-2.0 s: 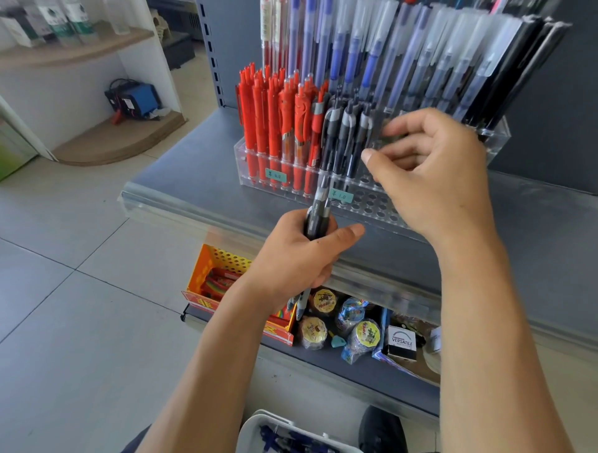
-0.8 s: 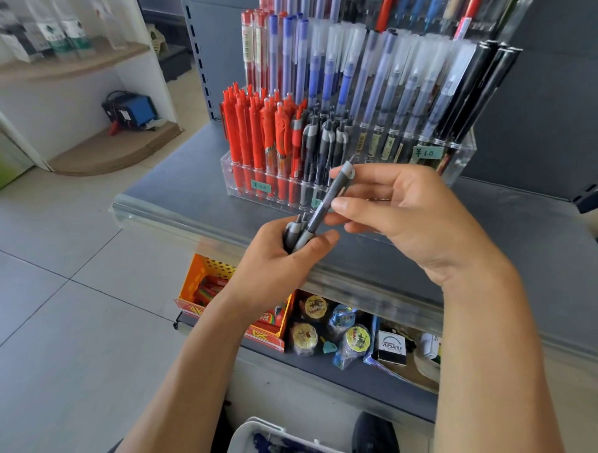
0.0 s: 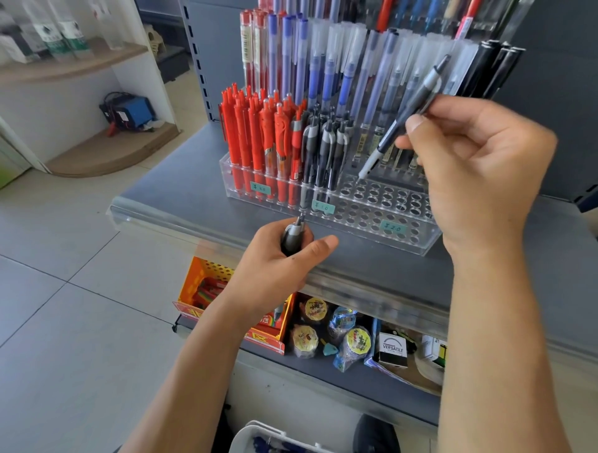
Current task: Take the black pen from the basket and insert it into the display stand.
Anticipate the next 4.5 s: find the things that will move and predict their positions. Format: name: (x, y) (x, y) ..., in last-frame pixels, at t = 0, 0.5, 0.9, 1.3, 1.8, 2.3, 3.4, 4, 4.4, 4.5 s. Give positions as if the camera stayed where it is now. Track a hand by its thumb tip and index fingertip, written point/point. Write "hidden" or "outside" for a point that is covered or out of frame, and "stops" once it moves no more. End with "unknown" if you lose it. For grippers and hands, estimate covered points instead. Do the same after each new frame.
black and grey click pen: (402, 121) (374, 133) (365, 143) (356, 156) (358, 143) (358, 143) hidden hidden hidden hidden
black and grey click pen: hidden hidden hidden hidden (297, 222) (303, 232) (347, 151) (386, 132) (366, 147) (364, 147)
left hand: (333, 237)/(297, 257) (331, 236)/(298, 256) (332, 237)/(297, 258) (316, 218)/(302, 255) (318, 214)/(319, 246) (334, 232)/(330, 251) (318, 215)/(314, 246) (314, 213)/(312, 249) stops
right hand: (415, 117)/(421, 107) (390, 126)/(391, 117) (378, 137)/(374, 123) (366, 150)/(359, 139) (320, 181)/(332, 188) (308, 215)/(310, 216) (370, 135)/(375, 110) (399, 119)/(416, 87) (379, 127)/(395, 99) (377, 126)/(393, 100)

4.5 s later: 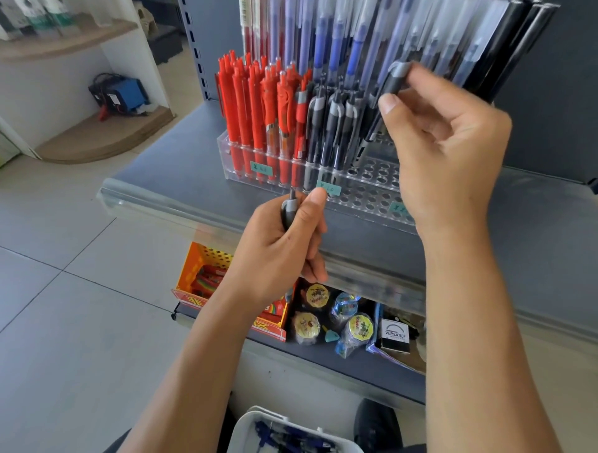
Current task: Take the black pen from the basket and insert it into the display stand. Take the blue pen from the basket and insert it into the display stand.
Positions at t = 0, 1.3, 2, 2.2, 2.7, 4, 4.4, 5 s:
black and grey click pen: (289, 215) (296, 221) (311, 197) (325, 164) (349, 153) (358, 141) (350, 144) (350, 144)
left hand: (318, 191)/(316, 234) (336, 203)/(312, 229) (332, 205)/(313, 164) (312, 186)/(311, 188) (331, 199)/(328, 198) (312, 192)/(318, 206) (311, 192)/(322, 201) (291, 369)/(349, 373)
right hand: (392, 95)/(409, 67) (315, 179)/(338, 192) (324, 160)/(331, 162) (340, 134)/(348, 132) (363, 129)/(374, 108) (366, 132)/(369, 113) (360, 141)/(381, 121) (375, 449)/(368, 395)

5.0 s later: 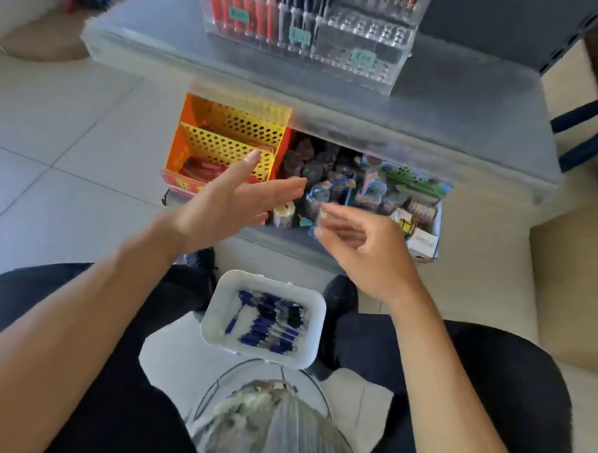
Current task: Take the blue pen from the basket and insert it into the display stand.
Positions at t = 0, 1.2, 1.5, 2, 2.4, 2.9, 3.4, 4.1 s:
bunch of black pens: (276, 313) (276, 313) (276, 313) (276, 313) (250, 326) (240, 327) (239, 330) (238, 324)
left hand: (257, 158)/(306, 189) (198, 290)/(236, 282) (201, 295)/(236, 289) (212, 288)/(238, 289) (261, 290)/(261, 287) (243, 293)/(251, 298) (237, 290)/(247, 303) (250, 288)/(254, 296)
right hand: (318, 229)/(319, 202) (281, 348)/(274, 341) (278, 339)/(277, 341) (267, 339)/(274, 336) (249, 329)/(245, 324) (290, 321)/(290, 312) (286, 326)/(286, 320) (262, 329)/(266, 321)

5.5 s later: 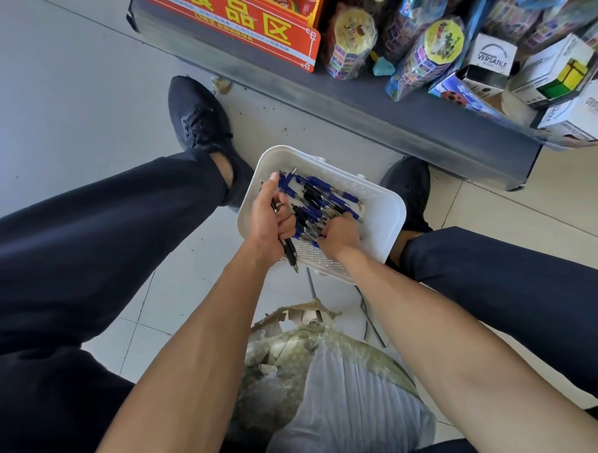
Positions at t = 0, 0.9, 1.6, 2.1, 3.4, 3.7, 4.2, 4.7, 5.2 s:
bunch of black pens: (283, 234) (281, 230) (280, 231) (283, 234) (288, 229) (287, 229) (287, 225) (288, 221) (275, 220)
left hand: (277, 177)/(284, 205) (294, 186)/(297, 204) (285, 178)/(277, 213) (295, 195)/(291, 212) (293, 190)/(293, 206) (297, 190)/(297, 205) (300, 193)/(298, 204) (321, 197)/(310, 199) (290, 189)/(284, 200)
right hand: (320, 237)/(323, 234) (290, 247)/(294, 238) (329, 238)/(322, 226) (324, 237)/(327, 239) (329, 218)/(333, 212) (338, 217)/(336, 204) (335, 221)/(330, 221) (306, 239)/(313, 231) (334, 231)/(324, 221)

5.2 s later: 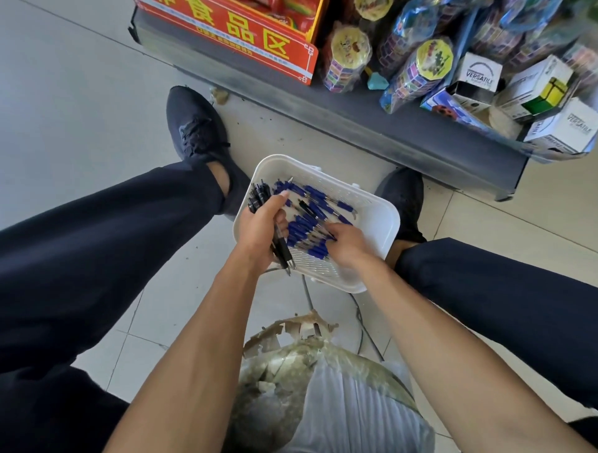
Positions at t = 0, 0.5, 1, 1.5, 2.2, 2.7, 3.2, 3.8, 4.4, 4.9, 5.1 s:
bunch of black pens: (272, 229) (273, 228) (278, 231) (278, 229) (288, 217) (315, 193) (417, 126) hidden hidden hidden hidden
left hand: (287, 198)/(282, 209) (290, 200)/(284, 209) (290, 197)/(289, 211) (301, 202)/(293, 210) (299, 181)/(299, 188) (339, 145)/(334, 160) (546, 11)/(526, 48) unknown
right hand: (330, 240)/(320, 230) (335, 237)/(332, 226) (324, 239)/(321, 243) (291, 236)/(295, 232) (331, 210)/(328, 207) (388, 160)/(381, 155) outside unknown

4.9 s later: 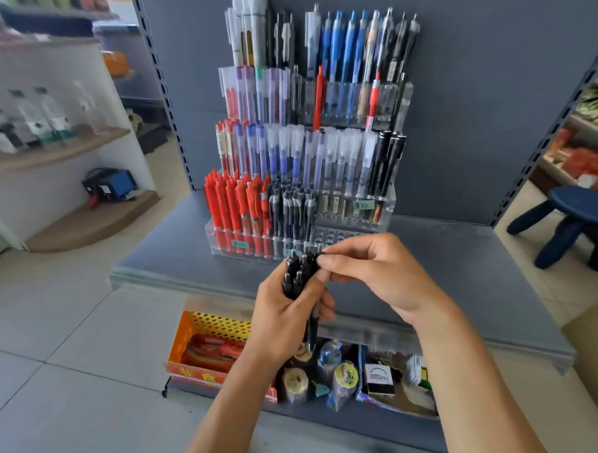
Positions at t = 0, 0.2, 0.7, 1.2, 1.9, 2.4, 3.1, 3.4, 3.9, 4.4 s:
bunch of black pens: (301, 290) (295, 278) (285, 276) (285, 276) (285, 277) (290, 287) (292, 295) (292, 294) (288, 288) (288, 289)
black pen with clear barrel: (316, 294) (313, 265) (331, 201) (338, 187) (320, 205) stops
black pen with clear barrel: hidden hidden hidden hidden hidden (308, 264) (314, 257) (316, 254) (319, 239) (359, 188)
left hand: (323, 269)/(324, 275) (315, 257)/(315, 273) (306, 258)/(310, 277) (305, 259)/(308, 275) (305, 259)/(308, 277) (315, 264)/(331, 266) (315, 267)/(331, 270) (316, 264)/(331, 275) (312, 258)/(329, 267) (309, 261)/(326, 262)
right hand: (321, 258)/(319, 257) (319, 234)/(316, 234) (349, 175)/(351, 167) (352, 165)/(361, 152) (321, 195)/(327, 188) (307, 242)/(299, 246) (329, 233)/(319, 233) (320, 248)/(315, 239) (328, 228)/(321, 214) (374, 178)/(388, 160)

